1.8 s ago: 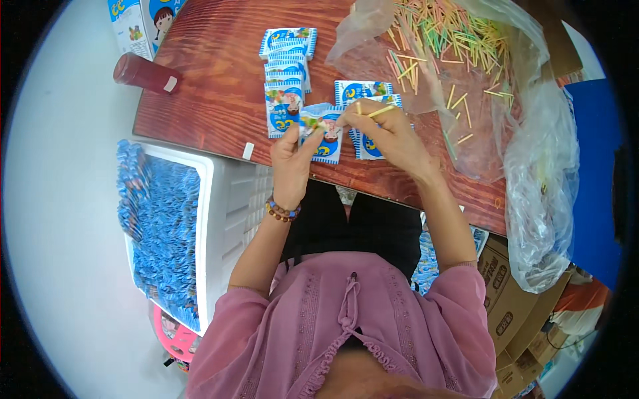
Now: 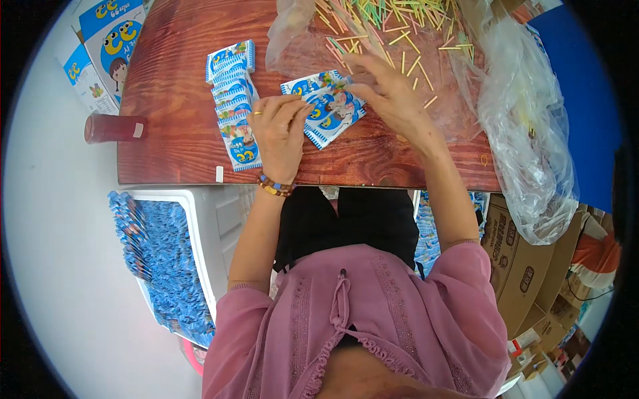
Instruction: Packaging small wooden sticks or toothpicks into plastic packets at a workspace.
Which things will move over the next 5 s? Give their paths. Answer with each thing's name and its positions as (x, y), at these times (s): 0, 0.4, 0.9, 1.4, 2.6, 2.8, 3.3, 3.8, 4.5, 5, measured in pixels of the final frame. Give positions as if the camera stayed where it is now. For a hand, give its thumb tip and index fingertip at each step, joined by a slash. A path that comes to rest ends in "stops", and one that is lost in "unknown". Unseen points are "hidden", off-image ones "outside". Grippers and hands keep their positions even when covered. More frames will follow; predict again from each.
blue and white packet: (332, 115) (316, 111) (325, 117) (325, 123) (316, 141) (338, 163) (337, 163) (338, 160) (338, 154) (339, 99)
bunch of pink sticks: hidden hidden hidden hidden hidden hidden hidden hidden (411, 4) (413, 40)
left hand: (308, 109)/(304, 104) (287, 105)/(296, 98) (306, 119)/(308, 109) (295, 120)/(303, 114) (287, 145)/(293, 143) (308, 164)/(310, 166) (311, 169)/(312, 170) (313, 169)/(313, 169) (307, 159)/(308, 160) (303, 107)/(313, 101)
right hand: (359, 80)/(351, 70) (344, 114)/(334, 105) (346, 110)/(339, 104) (348, 112)/(346, 115) (372, 72)/(362, 68) (391, 10)/(391, 10) outside outside (404, 7)/(394, 6) (407, 33)/(391, 31)

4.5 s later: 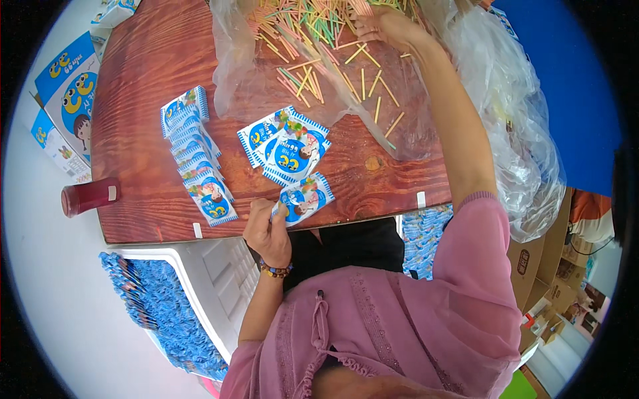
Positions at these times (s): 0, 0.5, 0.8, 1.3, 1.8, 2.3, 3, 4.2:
blue and white packet: (304, 199) (292, 146) (293, 139) (284, 142) (275, 153) (264, 156) (245, 161) (215, 207)
blue and white packet: (296, 155) (296, 155) (296, 155) (296, 155) (296, 155) (296, 155) (296, 155) (280, 166)
bunch of pink sticks: (360, 9) (363, 65) (346, 103) (297, 131) hidden hidden hidden hidden
yellow stick: hidden hidden hidden (335, 81) (345, 65) (312, 94) hidden hidden
left hand: (275, 206)/(277, 207) (258, 160)/(267, 150) (259, 152)/(273, 142) (257, 152)/(269, 142) (250, 162)/(264, 147) (242, 168)/(254, 151) (229, 177)/(237, 152) (220, 216)/(195, 209)
right hand: (353, 15)/(342, 15) (355, 58)/(337, 59) (333, 101)/(314, 101) (311, 126)/(283, 109) (356, 60)/(348, 50) (327, 76)/(316, 66) (272, 165)/(268, 150) (262, 142)/(265, 132)

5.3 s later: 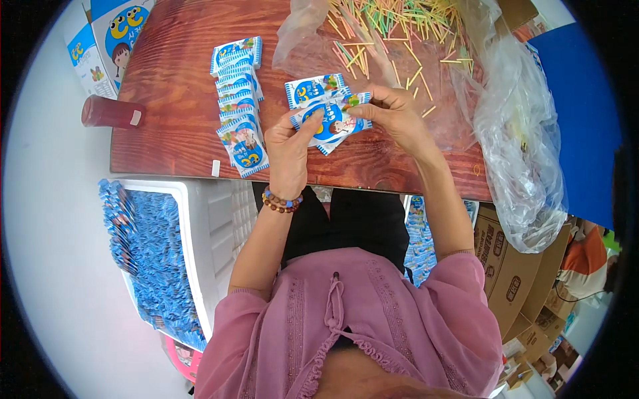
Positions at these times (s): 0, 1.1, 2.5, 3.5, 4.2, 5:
blue and white packet: (332, 120) (327, 123) (337, 129) (337, 130) (338, 137) (342, 167)
left hand: (318, 115)/(319, 107) (315, 120)/(315, 112) (319, 124)/(326, 118) (309, 126)/(321, 120) (312, 131)/(323, 127) (326, 163)/(321, 162)
right hand: (354, 109)/(348, 105) (347, 116)/(342, 113) (356, 118)/(352, 118) (358, 147)/(354, 129) (363, 152)/(353, 143) outside

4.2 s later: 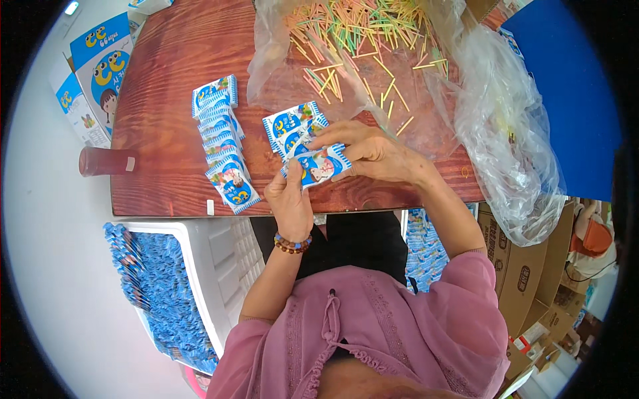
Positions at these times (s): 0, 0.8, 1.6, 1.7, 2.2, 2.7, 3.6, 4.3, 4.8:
blue and white packet: (318, 167) (326, 192) (327, 187) (324, 187) (321, 183) (316, 178) (317, 134) (318, 136) (306, 134)
bunch of pink and yellow sticks: hidden hidden (387, 22) (387, 33) (371, 64) (375, 66) (365, 100) (357, 114) (321, 123)
left hand: (292, 163)/(303, 157) (311, 191)/(306, 192) (308, 189)/(305, 189) (305, 188)/(302, 187) (306, 183)/(302, 183) (295, 178)/(294, 176) (290, 134)/(304, 130) (291, 138)/(302, 128) (278, 143)/(295, 122)
right hand: (342, 178)/(332, 171) (344, 15)/(362, 10) (377, 9)/(370, 13) (383, 20)/(375, 22) (372, 65)/(369, 61) (376, 68)/(373, 65) (373, 90)/(355, 78) (357, 116)/(342, 103) (334, 121)/(305, 97)

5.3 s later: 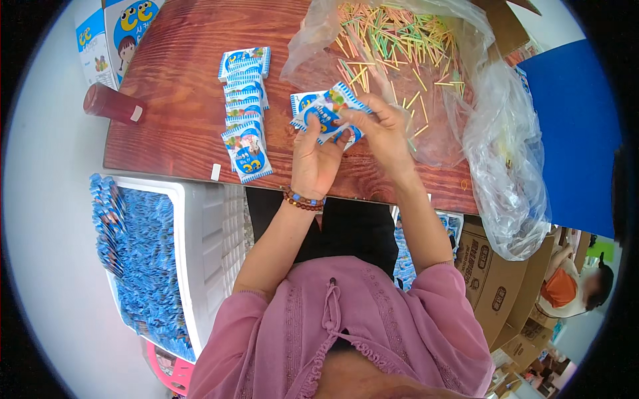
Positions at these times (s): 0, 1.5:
blue and white packet: (330, 114) (251, 146)
left hand: (308, 116)/(320, 104) (276, 144)/(216, 134)
right hand: (345, 117)/(342, 104) (239, 87)/(248, 83)

